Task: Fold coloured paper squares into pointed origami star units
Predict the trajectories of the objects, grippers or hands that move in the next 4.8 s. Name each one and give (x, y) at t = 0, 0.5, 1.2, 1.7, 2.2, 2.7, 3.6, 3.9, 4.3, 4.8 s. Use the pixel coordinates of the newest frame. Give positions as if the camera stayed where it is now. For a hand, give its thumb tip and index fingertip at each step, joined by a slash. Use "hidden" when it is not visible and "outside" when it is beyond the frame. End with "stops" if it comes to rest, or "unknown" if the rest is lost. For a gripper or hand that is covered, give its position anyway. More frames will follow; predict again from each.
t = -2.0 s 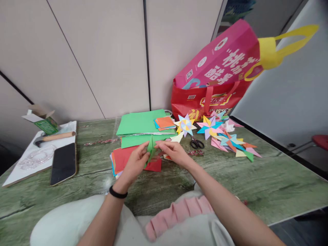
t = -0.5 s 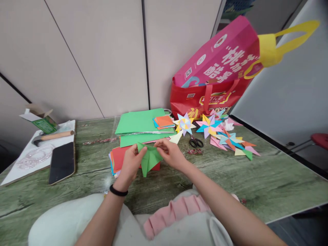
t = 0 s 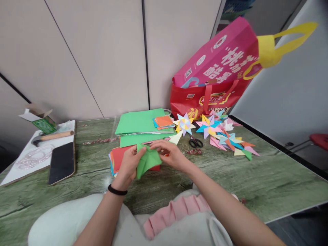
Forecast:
green origami paper unit: (148, 159) (149, 158) (147, 159) (149, 158) (152, 153) (147, 149) (152, 151) stops
left hand: (150, 147)/(148, 148) (153, 148)/(150, 150) (153, 146)/(152, 151) (153, 145)/(155, 148) (159, 153)/(158, 144) (155, 149)/(153, 145) (152, 146)/(154, 144) (155, 147)/(154, 146) (158, 155)/(155, 148) (155, 149)/(151, 145)
right hand: (160, 155)/(151, 149) (159, 155)/(154, 154) (155, 154)/(154, 151) (157, 153)/(155, 149) (160, 150)/(156, 144) (155, 150)/(154, 146) (157, 149)/(159, 150) (156, 149)/(158, 150) (156, 152)/(158, 150) (156, 152)/(158, 149)

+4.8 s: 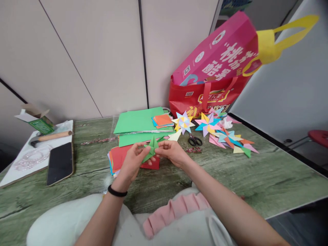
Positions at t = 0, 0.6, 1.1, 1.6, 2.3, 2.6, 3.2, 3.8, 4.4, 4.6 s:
left hand: (154, 148)/(150, 145) (154, 149)/(152, 146) (150, 147)/(148, 154) (156, 151)/(152, 156) (160, 157)/(157, 162) (162, 159)/(158, 166) (161, 157)/(157, 163) (161, 155)/(156, 162) (152, 149)/(150, 159) (152, 150)/(152, 158)
right hand: (155, 151)/(156, 148) (153, 150)/(154, 148) (152, 154)/(155, 152) (154, 149)/(159, 150) (153, 149)/(156, 152) (152, 151)/(155, 153) (158, 141)/(157, 144) (155, 144)/(157, 146) stops

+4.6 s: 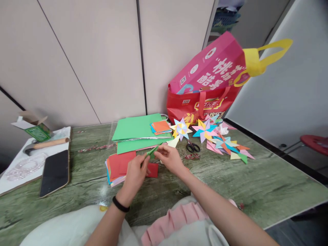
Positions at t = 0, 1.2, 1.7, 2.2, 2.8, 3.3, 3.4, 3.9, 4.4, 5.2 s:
green origami paper unit: (152, 152) (150, 152) (150, 153) (149, 154) (150, 154) (150, 155) (150, 156) (151, 160) (149, 165) (151, 161)
left hand: (151, 158)/(151, 165) (154, 156)/(153, 164) (150, 156)/(148, 149) (148, 157)/(148, 151) (148, 157)/(149, 154) (147, 157)/(150, 156) (147, 157)/(150, 155) (150, 157)/(151, 159) (151, 157)/(150, 156) (150, 159)/(153, 158)
right hand: (154, 153)/(156, 153) (154, 153)/(156, 150) (153, 155)/(155, 152) (152, 157)/(155, 155) (151, 159)/(153, 156) (152, 161)/(152, 159) (152, 162)/(151, 159) (152, 162)/(149, 164) (152, 158)/(151, 156) (155, 158)/(153, 159)

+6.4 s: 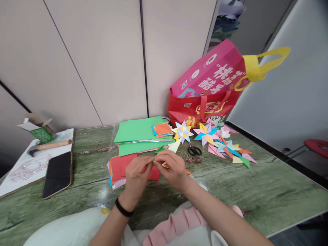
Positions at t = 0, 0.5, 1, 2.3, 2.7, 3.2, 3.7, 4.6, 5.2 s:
green origami paper unit: (153, 163) (154, 164) (153, 164) (151, 160) (153, 159) (153, 158) (155, 153) (156, 152) (154, 156)
left hand: (152, 162)/(155, 161) (153, 162)/(155, 162) (152, 162)/(155, 162) (158, 163)/(154, 166) (155, 159)/(155, 163) (153, 157)/(154, 158) (154, 159)/(152, 152) (153, 157)/(150, 152) (156, 162)/(152, 155)
right hand: (157, 162)/(154, 162) (157, 161)/(155, 162) (157, 162)/(154, 163) (155, 161)/(153, 155) (157, 159)/(155, 151) (158, 157)/(157, 151) (159, 156)/(158, 146) (157, 159)/(158, 147) (156, 160)/(157, 149)

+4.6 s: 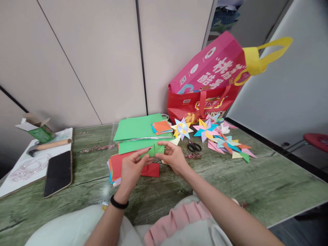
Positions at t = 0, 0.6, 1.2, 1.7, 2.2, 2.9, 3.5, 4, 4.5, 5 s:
green origami paper unit: (156, 150) (153, 153) (153, 155) (154, 154) (153, 154) (158, 153) (152, 153) (154, 146) (170, 144) (169, 149)
left hand: (152, 155)/(150, 150) (156, 159)/(152, 153) (157, 160)/(154, 149) (156, 158)/(152, 149) (153, 157)/(152, 147) (154, 157)/(153, 153) (153, 155)/(152, 159) (151, 154)/(149, 154) (135, 171)/(139, 153) (132, 170)/(139, 157)
right hand: (156, 156)/(157, 144) (156, 158)/(157, 147) (158, 150)/(160, 151) (157, 152)/(160, 149) (155, 156)/(155, 152) (155, 159)/(153, 146) (156, 159)/(156, 146) (163, 148)/(161, 145) (172, 140)/(172, 137) (171, 143)/(169, 140)

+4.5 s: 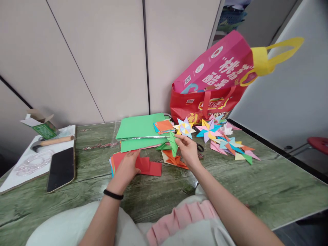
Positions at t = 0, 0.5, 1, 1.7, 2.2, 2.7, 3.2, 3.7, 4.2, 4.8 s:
red paper square: (142, 164) (142, 164) (144, 162) (149, 145) (142, 156) (139, 159) (147, 155) (146, 151) (139, 150) (148, 146)
left hand: (137, 169)/(141, 152) (134, 168)/(141, 156) (138, 158)/(143, 162) (141, 150)/(148, 152) (130, 142)/(125, 136) (131, 147)/(129, 141) (142, 149)/(139, 145) (140, 146)/(139, 145) (133, 144)/(135, 144) (138, 143)/(142, 142)
right hand: (175, 139)/(175, 136) (174, 142)/(172, 139) (162, 149)/(160, 149) (150, 147)/(150, 147) (147, 152)/(148, 147) (143, 160)/(143, 154) (151, 148)/(150, 144) (150, 149)/(150, 142) (144, 162)/(142, 155) (144, 158)/(142, 159)

